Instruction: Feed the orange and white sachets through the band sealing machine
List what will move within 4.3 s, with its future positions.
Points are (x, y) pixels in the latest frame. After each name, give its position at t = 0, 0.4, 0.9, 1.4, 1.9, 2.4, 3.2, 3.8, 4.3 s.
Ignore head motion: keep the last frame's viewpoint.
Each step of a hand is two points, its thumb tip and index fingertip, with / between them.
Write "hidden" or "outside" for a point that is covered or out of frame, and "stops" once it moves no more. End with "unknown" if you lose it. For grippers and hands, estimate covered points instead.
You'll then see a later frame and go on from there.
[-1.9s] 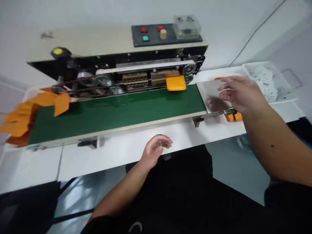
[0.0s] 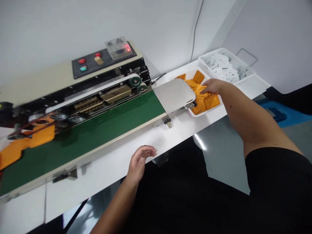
bunch of orange sachets: (201, 91) (209, 78) (180, 123) (160, 142) (150, 153) (139, 156) (137, 154) (135, 154) (142, 154)
orange sachet: hidden hidden hidden hidden hidden (164, 145) (154, 88) (140, 94) (140, 94)
left hand: (142, 158)/(152, 150) (144, 156)/(153, 149) (166, 151)/(162, 133) (153, 156)/(152, 144) (143, 159)/(144, 149) (135, 161)/(136, 153) (134, 158)/(135, 153) (132, 157)/(133, 152) (138, 158)/(141, 150)
right hand: (199, 94)/(199, 90) (211, 76)/(214, 72) (182, 126)/(186, 117) (163, 144)/(167, 137) (153, 158)/(153, 149) (163, 143)/(164, 127) (159, 90)/(160, 88) (148, 90)/(150, 92) (148, 149)/(149, 144)

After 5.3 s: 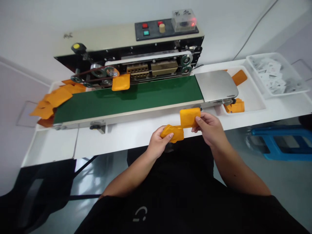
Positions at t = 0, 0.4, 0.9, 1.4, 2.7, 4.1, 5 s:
bunch of orange sachets: (173, 134) (169, 132) (167, 129) (166, 129) (166, 134) hidden hidden
orange sachet: (190, 117) (208, 76) (197, 70) (183, 73) (183, 73) (183, 73) hidden
orange sachet: hidden hidden hidden hidden (179, 132) hidden (181, 66)
left hand: (173, 133)/(171, 128) (169, 131)/(167, 128) (167, 128)/(165, 126) (166, 128)/(165, 126) (167, 134)/(166, 131) (163, 126)/(162, 127) (162, 126)/(161, 127)
right hand: (195, 116)/(195, 118) (211, 80)/(213, 77) (203, 72)/(202, 70) (199, 73)/(199, 73) (185, 132)/(183, 132) unknown

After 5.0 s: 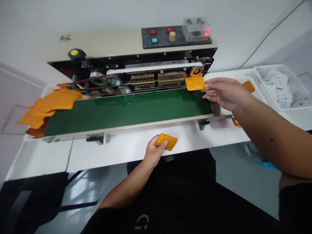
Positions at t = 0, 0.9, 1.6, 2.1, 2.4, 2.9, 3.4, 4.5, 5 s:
orange sachet: (195, 83) (67, 107) (67, 107) (67, 107) (67, 107) (67, 107) hidden hidden hidden
orange sachet: (167, 142) (178, 145) (202, 126) (212, 102) (176, 148) (203, 110) (206, 82) (167, 87) (167, 87)
bunch of orange sachets: hidden hidden hidden hidden hidden hidden hidden (244, 120) (253, 115)
left hand: (167, 141)/(166, 140) (176, 146)/(174, 141) (172, 153)/(173, 148) (171, 148)/(172, 144) (177, 149)/(177, 147) (177, 150)/(177, 140) (166, 149)/(170, 139) (170, 152)/(174, 142) (177, 157)/(178, 147)
right hand: (206, 86)/(208, 83) (181, 151)/(182, 152) (208, 126)/(211, 126) (214, 109)/(219, 104) (180, 154)/(182, 152) (206, 113)/(210, 118) (210, 85)/(213, 88) (250, 113)/(255, 108) unknown

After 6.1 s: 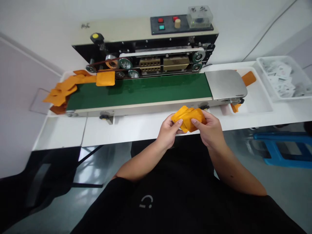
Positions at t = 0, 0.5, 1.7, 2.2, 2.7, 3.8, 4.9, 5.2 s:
bunch of orange sachets: (188, 119) (178, 118) (174, 119) (173, 118) (173, 117) hidden hidden hidden
orange sachet: hidden (200, 114) (223, 67) (205, 56) (108, 62) stops
orange sachet: hidden hidden hidden hidden hidden (192, 112) (208, 66) (199, 67)
left hand: (184, 119)/(182, 116) (175, 117)/(173, 116) (171, 118)/(169, 118) (170, 115)/(169, 115) (168, 115)/(167, 116) (172, 118)/(168, 117) (168, 115)/(165, 115) (168, 115)/(165, 115)
right hand: (190, 118)/(193, 111) (203, 111)/(206, 109) (219, 77)/(225, 80) (209, 71)/(215, 68) (202, 74)/(204, 74) (194, 114)/(200, 102) (210, 71)/(217, 67) (203, 68)/(210, 67)

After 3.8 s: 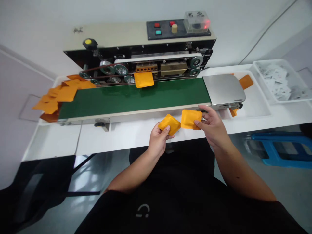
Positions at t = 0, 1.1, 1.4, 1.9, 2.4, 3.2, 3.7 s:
orange sachet: (191, 120) (206, 71) (198, 72) (177, 75) stops
orange sachet: (169, 125) (167, 124) (166, 124) (170, 123) (177, 122) (213, 71) (203, 70)
left hand: (170, 126)/(167, 124) (167, 122)/(164, 121) (166, 122)/(163, 121) (169, 123)/(166, 121) (178, 126)/(174, 123) (170, 128)/(171, 125) (169, 125)/(170, 124)
right hand: (193, 121)/(198, 108) (208, 76)/(215, 72) (201, 74)/(208, 72) (191, 114)/(194, 109) (181, 127)/(182, 120) (219, 77)/(219, 75) (207, 74)/(209, 73)

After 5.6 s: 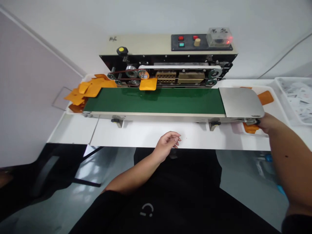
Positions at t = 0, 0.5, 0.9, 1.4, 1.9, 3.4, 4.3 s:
bunch of orange sachets: hidden (272, 117) (252, 125) (212, 143) (194, 142) (184, 132) (182, 132)
orange sachet: hidden hidden hidden hidden hidden (237, 87) (213, 83)
left hand: (179, 137)/(179, 137) (178, 138)/(178, 138) (184, 141)/(185, 140) (197, 161)/(197, 140) (192, 153)/(191, 142) (182, 131)/(180, 130) (180, 131)/(179, 130)

